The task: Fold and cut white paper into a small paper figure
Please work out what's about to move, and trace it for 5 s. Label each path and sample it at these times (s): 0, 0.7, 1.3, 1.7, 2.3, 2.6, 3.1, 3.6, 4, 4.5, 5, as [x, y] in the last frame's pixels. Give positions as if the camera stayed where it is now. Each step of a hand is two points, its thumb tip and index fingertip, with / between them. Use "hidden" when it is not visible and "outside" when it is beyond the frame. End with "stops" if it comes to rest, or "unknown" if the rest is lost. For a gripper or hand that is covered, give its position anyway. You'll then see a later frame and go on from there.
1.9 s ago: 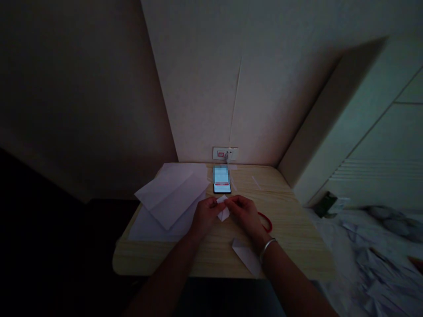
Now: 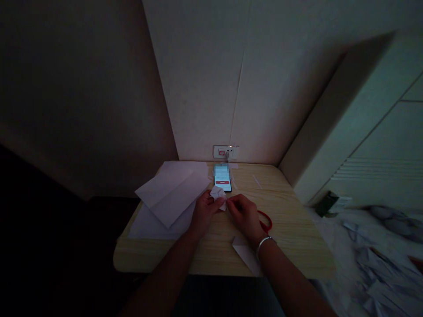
small folded white paper figure: [218, 196] [219, 195] [218, 195] [218, 195] [219, 194] [220, 194] [220, 195] [219, 195] [218, 195] [229, 199] [229, 195]

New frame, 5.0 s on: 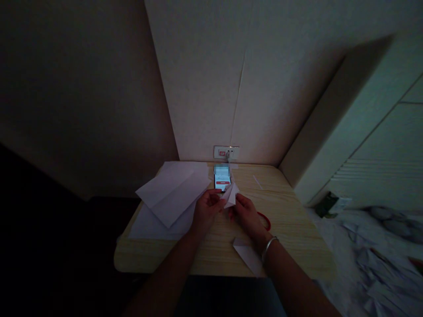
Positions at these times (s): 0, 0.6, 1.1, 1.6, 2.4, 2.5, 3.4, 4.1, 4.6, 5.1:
small folded white paper figure: [229, 195] [227, 191] [219, 194] [216, 195] [222, 199] [222, 199] [220, 196] stops
left hand: [226, 200]/[221, 191] [227, 200]/[223, 192] [221, 196]/[220, 196] [220, 196]/[220, 196] [226, 202]/[225, 200] [227, 202]/[225, 201] [225, 199]/[222, 195] stops

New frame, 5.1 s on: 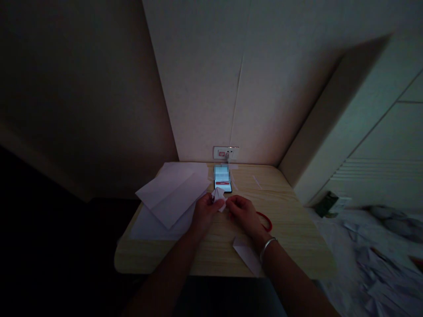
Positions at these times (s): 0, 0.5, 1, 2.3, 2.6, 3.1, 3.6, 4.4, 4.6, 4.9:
left hand: [224, 200]/[222, 198] [224, 199]/[220, 200] [224, 199]/[220, 201] [220, 198]/[218, 194] [223, 199]/[221, 195] [225, 201]/[224, 194] [222, 198]/[221, 192] [217, 195]/[213, 184] [218, 195]/[216, 187] [220, 196]/[219, 194]
right hand: [226, 202]/[226, 206] [226, 202]/[226, 208] [226, 202]/[226, 209] [224, 207]/[218, 204] [223, 206]/[221, 204] [227, 202]/[228, 197] [226, 204]/[223, 197] [225, 204]/[225, 206] stops

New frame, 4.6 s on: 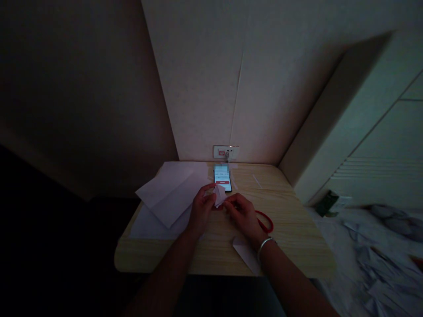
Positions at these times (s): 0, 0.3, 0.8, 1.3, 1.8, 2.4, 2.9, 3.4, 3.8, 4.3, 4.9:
left hand: [218, 194]/[216, 186] [219, 195]/[218, 193] [221, 198]/[221, 194] [223, 199]/[222, 194] [222, 198]/[220, 194] [219, 197]/[217, 193] [220, 197]/[222, 195] [229, 206]/[225, 196] [223, 198]/[224, 194] [220, 195]/[222, 196] [223, 204]/[227, 197]
right hand: [225, 203]/[224, 206] [226, 203]/[226, 206] [228, 203]/[229, 206] [228, 202]/[229, 206] [229, 205]/[229, 207] [229, 202]/[227, 208] [227, 205]/[226, 199] [231, 199]/[230, 199] [231, 203]/[223, 200] [226, 203]/[223, 202] [227, 202]/[225, 204]

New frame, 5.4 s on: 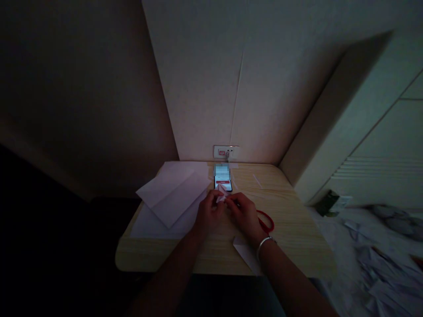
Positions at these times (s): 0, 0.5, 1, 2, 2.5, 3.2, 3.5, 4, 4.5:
left hand: [223, 203]/[223, 197] [224, 199]/[225, 197] [223, 200]/[218, 202] [221, 198]/[215, 192] stops
right hand: [228, 201]/[226, 202] [228, 200]/[227, 202] [227, 201]/[232, 194] [227, 202]/[220, 197] [228, 203]/[224, 202] [226, 207]/[225, 209] [226, 203]/[224, 206] [229, 199]/[229, 201] [229, 199]/[229, 197]

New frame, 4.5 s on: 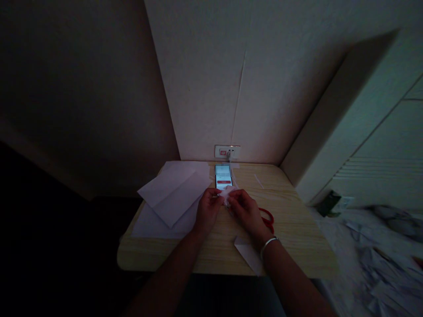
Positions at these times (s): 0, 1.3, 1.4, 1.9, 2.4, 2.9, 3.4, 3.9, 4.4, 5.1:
right hand: [231, 199]/[230, 197] [230, 201]/[227, 193] [229, 202]/[226, 194] [228, 203]/[228, 207] [228, 203]/[227, 207] [228, 204]/[227, 208] [228, 204]/[229, 209] [229, 203]/[229, 200] [229, 202]/[228, 199] [229, 202]/[228, 205]

